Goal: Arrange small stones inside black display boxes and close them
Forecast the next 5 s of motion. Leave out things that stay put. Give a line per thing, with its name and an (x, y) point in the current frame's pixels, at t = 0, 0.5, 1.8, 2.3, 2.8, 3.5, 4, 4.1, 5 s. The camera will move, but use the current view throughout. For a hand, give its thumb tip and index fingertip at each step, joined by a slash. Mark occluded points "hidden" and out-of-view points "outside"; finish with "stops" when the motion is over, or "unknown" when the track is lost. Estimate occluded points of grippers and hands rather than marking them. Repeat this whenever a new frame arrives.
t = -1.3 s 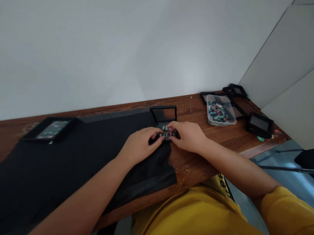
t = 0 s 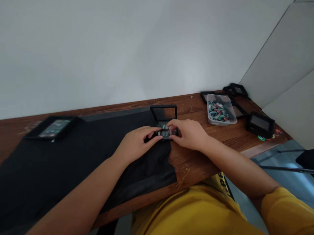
clear strip of small colored stones: (166, 134) (170, 135) (161, 134) (161, 137) (160, 143) (166, 133) (164, 133) (164, 133) (168, 134)
left hand: (161, 134)/(162, 131) (164, 135)/(165, 133) (158, 133)/(160, 135) (159, 137)/(161, 138) (162, 143)/(164, 144) (152, 131)/(154, 129) (159, 135)/(160, 130) (159, 136)/(161, 129) (164, 140)/(164, 138)
right hand: (171, 136)/(167, 127) (173, 132)/(169, 122) (160, 136)/(161, 135) (162, 139)/(161, 143) (160, 148)/(160, 146) (163, 137)/(164, 131) (163, 139)/(163, 133) (162, 140)/(162, 132) (169, 132)/(170, 130)

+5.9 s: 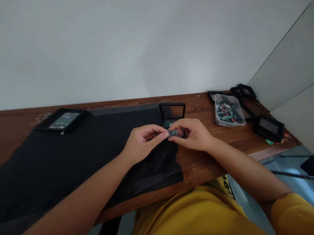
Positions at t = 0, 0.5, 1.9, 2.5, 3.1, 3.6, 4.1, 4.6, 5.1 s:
clear strip of small colored stones: (173, 133) (173, 134) (170, 135) (169, 133) (168, 135) (170, 134) (174, 130) (172, 130) (169, 125)
left hand: (171, 133)/(167, 134) (171, 138)/(168, 138) (170, 140)/(169, 138) (165, 137)/(165, 135) (168, 142)/(168, 141) (168, 142)/(173, 138) (165, 144)/(176, 131) (163, 144)/(176, 130) (159, 139)/(171, 125)
right hand: (169, 139)/(169, 132) (169, 138)/(167, 136) (170, 136)/(165, 135) (169, 138)/(168, 132) (172, 135)/(168, 138) (171, 136)/(167, 136) (169, 133)/(172, 130) (168, 136)/(170, 130) (170, 132)/(169, 125)

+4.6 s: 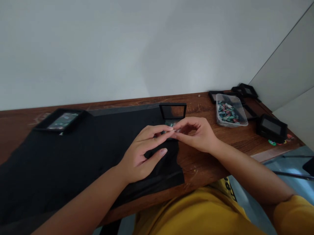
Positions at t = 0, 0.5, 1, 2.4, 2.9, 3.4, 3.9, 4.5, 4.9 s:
clear strip of small colored stones: (173, 131) (170, 126) (171, 129) (169, 134) (173, 135) (176, 131) (171, 133) (173, 134) (173, 133)
left hand: (164, 145)/(177, 131) (160, 140)/(172, 126) (162, 142)/(175, 134) (167, 133)/(169, 135) (166, 134)/(168, 137) (160, 129)/(161, 125) (158, 126)/(159, 124) (156, 125)/(157, 121) (156, 124)/(155, 119)
right hand: (169, 137)/(171, 131) (171, 133)/(169, 125) (169, 134)/(168, 135) (167, 140)/(169, 139) (165, 143)/(167, 135) (172, 134)/(170, 127) (168, 135)/(166, 129) (184, 131)/(180, 124) (186, 134)/(180, 125)

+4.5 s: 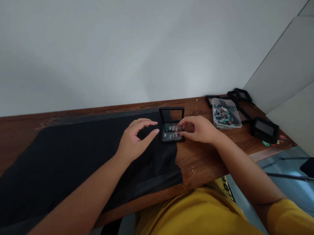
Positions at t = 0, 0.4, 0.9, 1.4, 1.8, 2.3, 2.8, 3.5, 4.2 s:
left hand: (156, 128)/(157, 124) (155, 127)/(155, 122) (155, 127)/(153, 119) (156, 126)/(153, 118) (158, 127)/(155, 119) (158, 127)/(156, 121) (159, 128)/(157, 123) (161, 130)/(159, 125) (163, 133)/(161, 126)
right hand: (182, 133)/(179, 127) (184, 136)/(178, 128) (184, 124)/(181, 119) (183, 127)/(180, 124) (181, 128)/(178, 126) (183, 123)/(181, 124) (185, 124)/(178, 124) stops

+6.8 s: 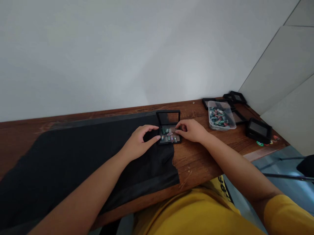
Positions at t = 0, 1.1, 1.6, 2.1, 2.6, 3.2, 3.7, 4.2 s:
left hand: (159, 135)/(158, 129) (159, 136)/(158, 130) (159, 135)/(158, 129) (161, 136)/(160, 129) (161, 137)/(160, 129) (164, 139)/(161, 130) (167, 139)/(163, 130) (166, 137)/(163, 132)
right hand: (177, 131)/(176, 130) (182, 128)/(176, 129) (175, 133)/(173, 134) (173, 135)/(170, 136) (175, 124)/(174, 125) (179, 124)/(172, 121) (176, 127)/(172, 128) (178, 126)/(172, 123)

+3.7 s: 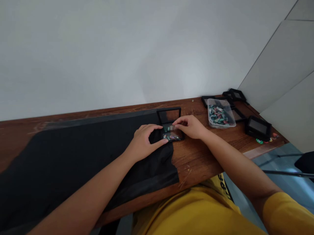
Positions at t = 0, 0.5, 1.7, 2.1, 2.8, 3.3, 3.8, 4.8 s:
right hand: (175, 126)/(171, 126) (177, 125)/(171, 121) (178, 128)/(173, 123) (176, 129)/(171, 123) (170, 136)/(167, 133) (174, 136)/(171, 134) (174, 136)/(174, 134) (174, 135)/(172, 130)

